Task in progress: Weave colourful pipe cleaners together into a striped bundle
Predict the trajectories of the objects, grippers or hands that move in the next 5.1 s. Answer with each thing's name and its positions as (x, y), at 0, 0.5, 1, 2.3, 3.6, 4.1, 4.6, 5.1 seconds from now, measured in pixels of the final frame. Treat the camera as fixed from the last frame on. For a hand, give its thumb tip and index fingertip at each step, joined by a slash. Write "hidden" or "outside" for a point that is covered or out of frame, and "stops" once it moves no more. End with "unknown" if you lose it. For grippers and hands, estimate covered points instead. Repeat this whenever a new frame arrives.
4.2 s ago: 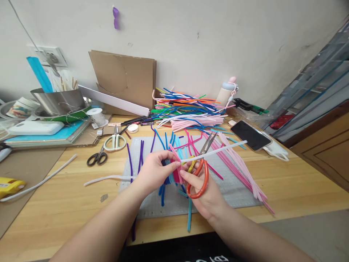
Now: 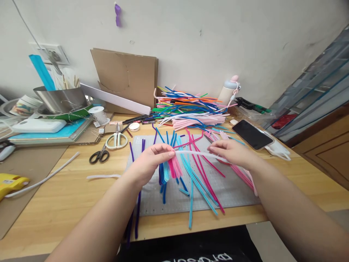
striped pipe cleaner bundle on white stem: (170, 168) (162, 156) (171, 165) (175, 169) (170, 175) (171, 174) (171, 166) (175, 169)
left hand: (175, 154)/(173, 154) (164, 142)/(161, 143) (176, 154)/(175, 154) (180, 156)/(178, 159) (176, 160)/(174, 167) (176, 157)/(174, 165) (173, 153)/(173, 161) (177, 157)/(177, 161)
right hand: (211, 148)/(211, 151) (203, 140)/(206, 140) (175, 156)/(174, 156) (178, 160)/(179, 162) (175, 168)/(177, 170) (176, 165)/(177, 168) (175, 164)/(174, 169) (184, 153)/(184, 161)

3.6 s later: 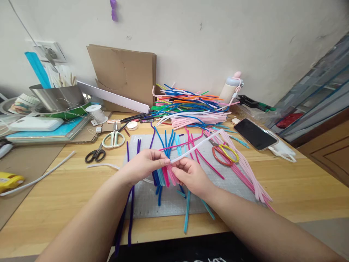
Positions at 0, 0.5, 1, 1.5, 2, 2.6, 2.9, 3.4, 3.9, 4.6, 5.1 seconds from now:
striped pipe cleaner bundle on white stem: (165, 177) (165, 175) (166, 167) (170, 170) (172, 161) (170, 161) (170, 163) (170, 162) (170, 169) (172, 171) (169, 170)
left hand: (171, 161)/(169, 168) (172, 158)/(170, 166) (169, 153)/(168, 162) (173, 158)/(173, 162) (173, 158)/(172, 162) (169, 159)/(171, 152) (168, 160)/(171, 158) (167, 158)/(167, 157) (171, 163)/(172, 160) (172, 164)/(173, 163) (171, 161)/(172, 159)
right hand: (170, 170)/(173, 172) (171, 166)/(172, 169) (170, 165)/(169, 170) (179, 154)/(180, 162) (178, 161)/(174, 159) (180, 157)/(176, 154) (178, 159)/(175, 161) (181, 156)/(179, 159) (177, 163)/(175, 166) stops

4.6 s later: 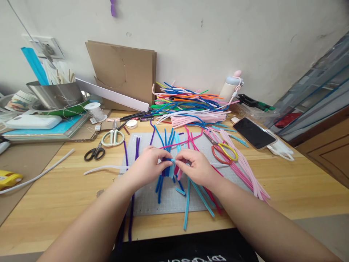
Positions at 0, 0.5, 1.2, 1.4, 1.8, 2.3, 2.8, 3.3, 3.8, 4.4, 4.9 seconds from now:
striped pipe cleaner bundle on white stem: (172, 170) (169, 169) (170, 172) (169, 174) (168, 175) (163, 160) (166, 162) (168, 169) (166, 176) (168, 175) (170, 164)
left hand: (172, 163)/(173, 161) (171, 159)/(172, 158) (171, 163)/(174, 162) (174, 164)/(176, 163) (176, 162)/(172, 165) (168, 147)/(165, 148) (171, 150)/(168, 151) (175, 158)/(173, 156) (177, 160)/(176, 165) (176, 161)/(174, 163) (168, 149)/(170, 144)
right hand: (176, 162)/(175, 165) (177, 161)/(176, 165) (176, 167)/(178, 159) (177, 169)/(178, 160) (176, 167)/(177, 160) (173, 161)/(175, 161) (175, 157)/(174, 155) (177, 154)/(175, 159) (177, 156)/(178, 162) (177, 155)/(177, 159) (170, 168)/(167, 166)

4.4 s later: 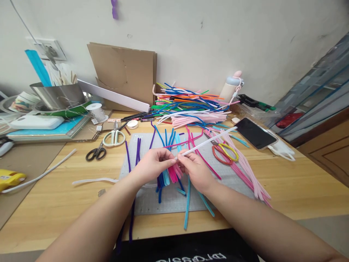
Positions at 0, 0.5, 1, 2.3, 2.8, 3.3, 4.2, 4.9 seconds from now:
striped pipe cleaner bundle on white stem: (169, 175) (171, 163) (180, 147) (172, 163) (173, 165) (173, 168) (174, 164) (174, 165)
left hand: (177, 160)/(174, 163) (169, 149)/(170, 144) (176, 151)/(172, 143) (171, 155)/(173, 154) (174, 157)/(174, 159) stops
right hand: (177, 155)/(178, 159) (171, 168)/(168, 165) (181, 152)/(177, 145) (171, 164)/(168, 163) (176, 156)/(177, 157) (176, 158)/(177, 159) (179, 155)/(179, 156) (178, 155)/(179, 156)

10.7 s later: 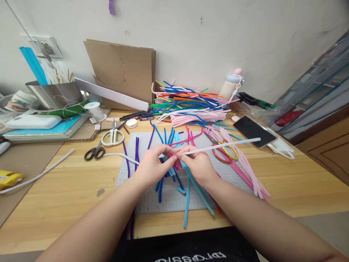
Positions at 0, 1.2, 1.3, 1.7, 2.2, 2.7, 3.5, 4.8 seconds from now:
striped pipe cleaner bundle on white stem: (173, 166) (168, 183) (167, 184) (168, 183) (168, 183) (172, 180) (172, 162) (172, 166)
left hand: (175, 157)/(174, 157) (181, 168)/(179, 173) (181, 168)/(179, 174) (184, 167)/(177, 172) (181, 168)/(175, 172) (181, 170)/(177, 171) (174, 160)/(174, 161) (173, 166)/(177, 166)
right hand: (178, 153)/(178, 157) (178, 168)/(185, 175) (179, 168)/(186, 173) (180, 167)/(188, 169) (183, 168)/(190, 169) (183, 165)/(193, 170) (180, 161)/(178, 163) (180, 167)/(180, 168)

